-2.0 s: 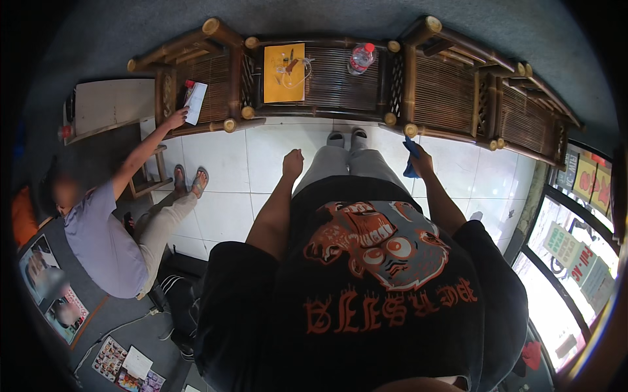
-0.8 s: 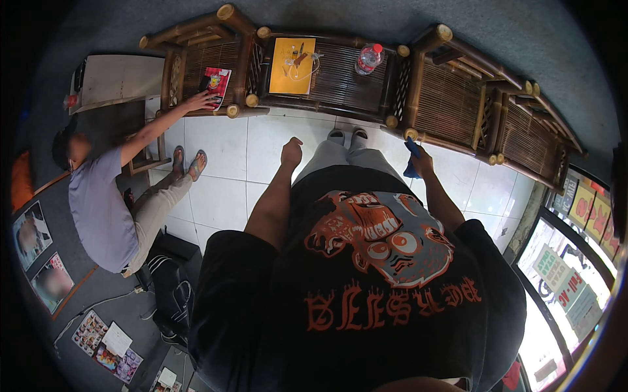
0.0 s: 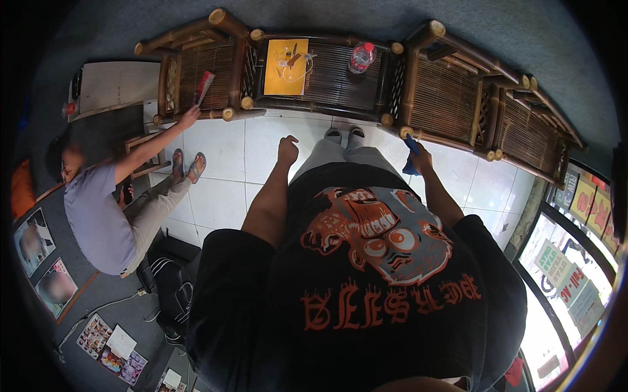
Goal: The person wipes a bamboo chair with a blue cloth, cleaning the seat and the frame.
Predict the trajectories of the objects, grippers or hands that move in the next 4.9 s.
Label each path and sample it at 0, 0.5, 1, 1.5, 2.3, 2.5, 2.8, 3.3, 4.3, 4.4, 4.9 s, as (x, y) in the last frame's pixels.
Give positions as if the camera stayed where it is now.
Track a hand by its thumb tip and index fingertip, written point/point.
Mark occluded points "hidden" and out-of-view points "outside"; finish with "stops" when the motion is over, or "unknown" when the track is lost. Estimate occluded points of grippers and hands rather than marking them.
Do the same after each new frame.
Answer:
blue cloth: (411, 156) (414, 153) (413, 142) (367, 121) (263, 96) (241, 84) (204, 71) (183, 87) (164, 113) (167, 112) (170, 91)
left hand: (290, 146)/(296, 143) (288, 144)/(292, 140) (277, 149)/(283, 146) (229, 175)/(234, 169) (197, 184)/(200, 179) (184, 165)/(188, 164) (165, 156)/(166, 153) (164, 147)/(165, 148) (169, 122)/(175, 123) stops
right hand: (412, 154)/(412, 141) (414, 152)/(413, 140) (414, 136)/(412, 128) (364, 119)/(367, 106) (257, 93)/(256, 87) (235, 81)/(234, 78) (201, 70)/(201, 64) (182, 89)/(181, 81) (168, 110)/(163, 114) (172, 105)/(167, 111) (175, 94)/(168, 91)

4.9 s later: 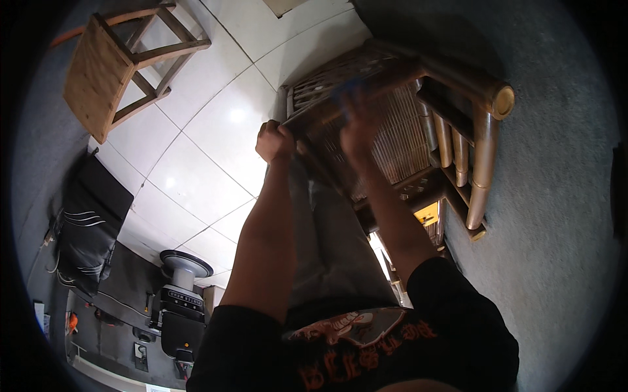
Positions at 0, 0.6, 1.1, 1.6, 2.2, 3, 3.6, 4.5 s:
blue cloth: (347, 96) (392, 78) (366, 96) (409, 106) (302, 134) (349, 100) (322, 141) (368, 157)
left hand: (279, 127)/(279, 127) (279, 127)/(279, 127) (271, 126)/(270, 124) (269, 127)/(270, 126) (256, 123)/(258, 122) (253, 116)/(257, 118) (256, 111)/(255, 116) (247, 102)/(247, 108)
right hand: (350, 120)/(346, 93) (384, 100)/(391, 74) (371, 117)/(374, 94) (401, 121)/(418, 104) (309, 154)/(307, 134) (332, 117)/(351, 99) (320, 154)/(321, 138) (406, 202)/(417, 212)

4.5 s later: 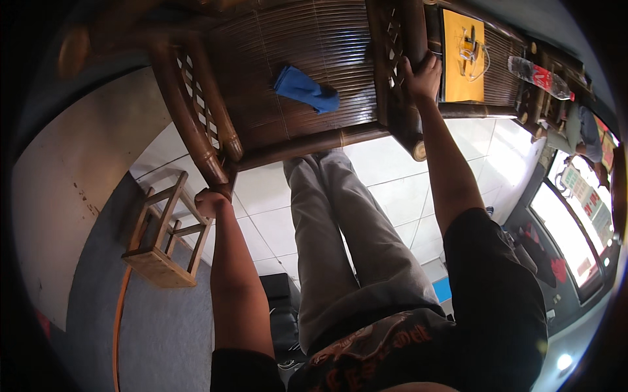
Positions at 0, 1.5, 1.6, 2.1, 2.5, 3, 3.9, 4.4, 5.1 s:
blue cloth: (305, 89) (334, 32) (337, 33) (332, 17) (334, 33) (319, 37) (312, 123) (240, 61) (254, 127)
left hand: (195, 200)/(207, 195) (335, 32)/(326, 30) (335, 29)/(323, 27) (346, 44)/(332, 13) (341, 60)/(338, 35) (316, 65)/(324, 39) (308, 144)/(317, 126) (245, 83)/(249, 61) (269, 146)/(263, 122)
right hand: (402, 59)/(428, 50) (391, 64)/(414, 58) (389, 63)/(412, 56) (390, 63)/(412, 58) (391, 62)/(414, 58) (394, 62)/(417, 57) (399, 57)/(421, 53) stops

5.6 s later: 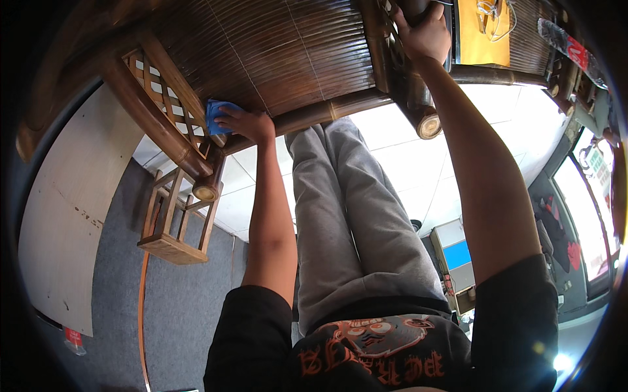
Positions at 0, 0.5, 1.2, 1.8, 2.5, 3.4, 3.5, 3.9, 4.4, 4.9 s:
blue cloth: (223, 117) (352, 71) (322, 73) outside outside outside outside outside outside (229, 27)
left hand: (249, 110)/(217, 108) (381, 90)/(356, 67) (312, 82)/(297, 65) (371, 24)/outside (157, 91)/(129, 116) (154, 83)/(152, 95) (155, 82)/(154, 95) (156, 81)/(156, 96) (159, 80)/(157, 97) (159, 82)/(157, 102)
right hand: (398, 8)/(432, 9) (398, 16)/(432, 17) (399, 17)/(431, 17) (398, 17)/(429, 14) (402, 17)/(435, 12) (412, 17)/(442, 15) (412, 17)/(443, 15) (387, 0)/outside outside (246, 40)/(251, 32)

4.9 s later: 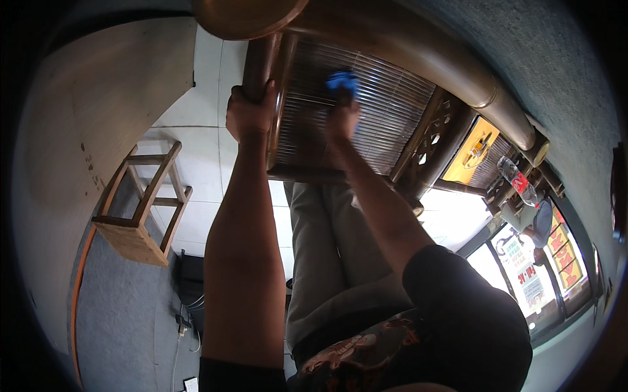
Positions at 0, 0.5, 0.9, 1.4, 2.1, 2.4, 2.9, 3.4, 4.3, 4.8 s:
blue cloth: (342, 83) (332, 108) (363, 100) (360, 98) (363, 100) (412, 131) (387, 138) (300, 129) (327, 128) (327, 128)
left hand: (278, 84)/(250, 94) (274, 83)/(246, 94) (272, 80)/(247, 92) (273, 79)/(244, 90) (273, 76)/(241, 87) (276, 75)/(241, 86) (275, 73)/(239, 85) (275, 74)/(241, 85) (272, 74)/(237, 82) (267, 73)/(236, 72)
right hand: (342, 100)/(344, 93) (336, 107)/(343, 99) (365, 115)/(382, 104) (347, 121)/(375, 105) (376, 107)/(381, 98) (419, 139)/(420, 133) (362, 140)/(379, 127) (284, 140)/(292, 126) (430, 156)/(445, 162) (429, 152)/(444, 159)

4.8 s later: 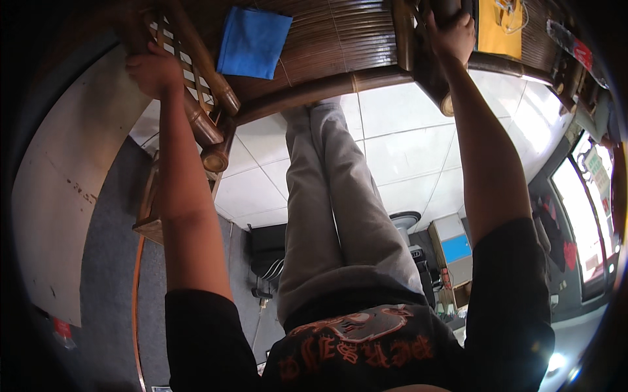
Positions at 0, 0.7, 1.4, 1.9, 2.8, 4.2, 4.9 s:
blue cloth: (253, 43) (255, 38) outside outside (324, 65) outside (388, 57)
left hand: (160, 42)/(138, 62) (279, 41)/(264, 22) outside outside (342, 92)/(355, 69) outside (399, 87)/(401, 74)

